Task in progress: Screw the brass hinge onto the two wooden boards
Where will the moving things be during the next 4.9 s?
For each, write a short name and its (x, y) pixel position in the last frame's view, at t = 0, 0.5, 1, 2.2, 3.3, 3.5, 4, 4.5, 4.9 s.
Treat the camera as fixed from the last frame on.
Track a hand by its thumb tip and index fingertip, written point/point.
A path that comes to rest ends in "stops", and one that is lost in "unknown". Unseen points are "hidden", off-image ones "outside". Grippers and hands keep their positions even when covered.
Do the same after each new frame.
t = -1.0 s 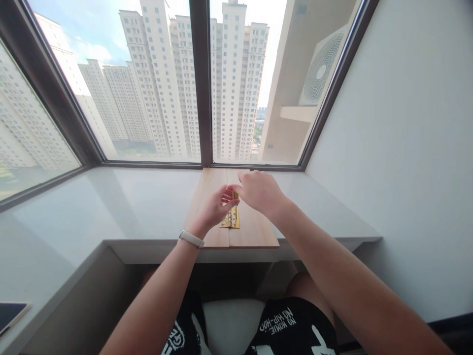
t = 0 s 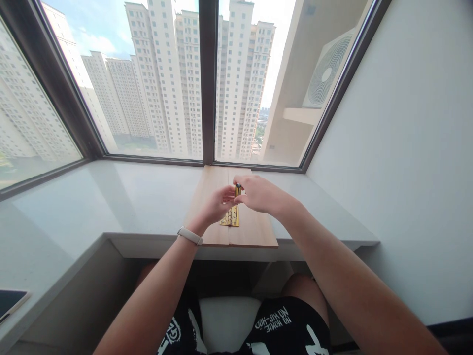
right hand: (237, 198)/(238, 191) (236, 186)/(242, 190) (241, 192)/(238, 192) (234, 188)/(244, 185) (237, 185)/(245, 183) (236, 184)/(245, 188) (244, 192)/(238, 192) (236, 185)/(241, 189) (242, 193)/(233, 187)

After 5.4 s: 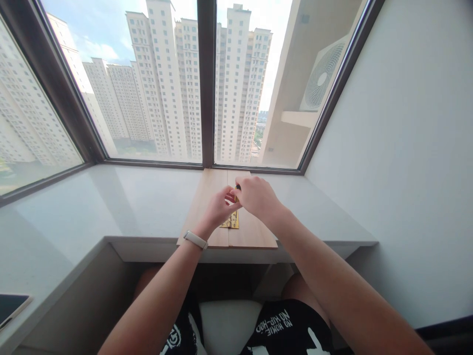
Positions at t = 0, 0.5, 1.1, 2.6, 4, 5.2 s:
yellow and black screwdriver: (237, 193) (237, 193) (238, 198) (276, 210) (239, 206) (226, 202)
left hand: (242, 204)/(238, 200) (239, 201)/(239, 201) (242, 206)/(242, 203) (234, 205)/(234, 207) (208, 216)/(209, 216) (230, 210)/(232, 199)
right hand: (236, 189)/(240, 192) (237, 195)/(231, 185) (240, 197)/(230, 188) (281, 211)/(280, 204) (238, 209)/(240, 200) (222, 182)/(224, 198)

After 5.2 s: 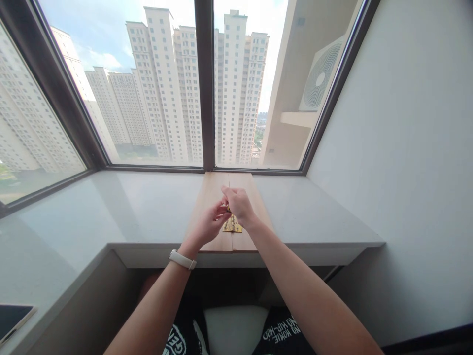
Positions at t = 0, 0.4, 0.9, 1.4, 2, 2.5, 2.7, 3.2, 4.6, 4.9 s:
right hand: (224, 186)/(226, 202) (223, 197)/(235, 200) (227, 200)/(232, 201) (232, 206)/(227, 206) (226, 197)/(233, 200) (231, 202)/(227, 202) (231, 206)/(226, 203) (227, 197)/(233, 197) (227, 198)/(230, 198) (231, 202)/(226, 199)

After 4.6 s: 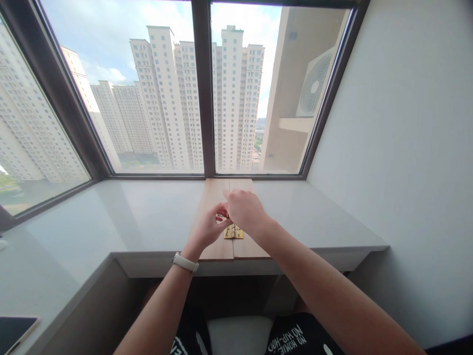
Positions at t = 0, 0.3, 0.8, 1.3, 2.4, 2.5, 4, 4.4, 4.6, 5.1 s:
right hand: (226, 204)/(229, 205) (230, 209)/(225, 206) (221, 201)/(230, 206) (234, 210)/(229, 211) (224, 203)/(231, 201) (224, 204)/(231, 205) (225, 205)/(231, 206) (230, 211)/(225, 206) (224, 205)/(230, 200) (235, 211)/(228, 209)

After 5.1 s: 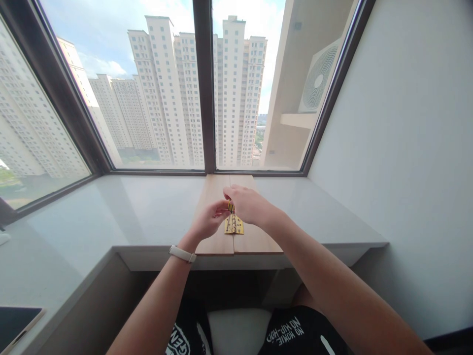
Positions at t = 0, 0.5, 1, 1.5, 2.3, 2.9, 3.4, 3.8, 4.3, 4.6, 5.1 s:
yellow and black screwdriver: (231, 206) (229, 205) (230, 207) (230, 207) (239, 200) (282, 225) (276, 235) (266, 234) (262, 229) (249, 214) (239, 214)
left hand: (234, 212)/(236, 207) (237, 215)/(235, 209) (235, 215)/(236, 212) (231, 222)/(232, 214) (230, 226)/(231, 226) (231, 215)/(228, 218) (224, 207)/(223, 208) (224, 207)/(223, 208) (220, 210)/(219, 212) (220, 214)/(219, 217) (222, 219)/(222, 219)
right hand: (236, 206)/(230, 204) (228, 202)/(230, 200) (237, 209)/(228, 207) (230, 204)/(230, 204) (254, 192)/(246, 194) (293, 230)/(291, 225) (287, 243)/(286, 238) (275, 240)/(272, 235) (270, 231)/(270, 222) (251, 214)/(247, 207) (241, 191)/(242, 208)

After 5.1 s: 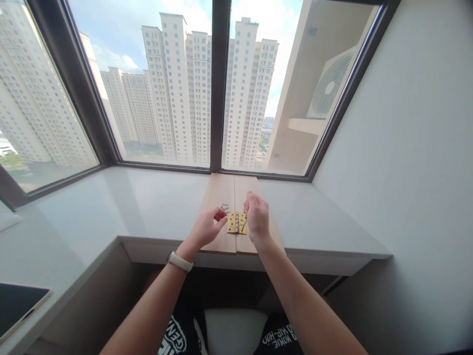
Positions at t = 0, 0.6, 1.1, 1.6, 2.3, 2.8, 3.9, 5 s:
left hand: (228, 218)/(227, 218) (248, 220)/(249, 212) (248, 218)/(250, 215) (250, 220)/(251, 214) (249, 215)/(246, 214) (252, 217)/(248, 212) (252, 215)/(246, 209) (251, 215)/(244, 210)
right hand: (249, 192)/(249, 208) (239, 191)/(245, 209) (238, 200)/(250, 204) (245, 204)/(249, 207) (241, 207)/(249, 202) (246, 207)/(247, 207) (244, 204)/(247, 205) (242, 205)/(249, 208)

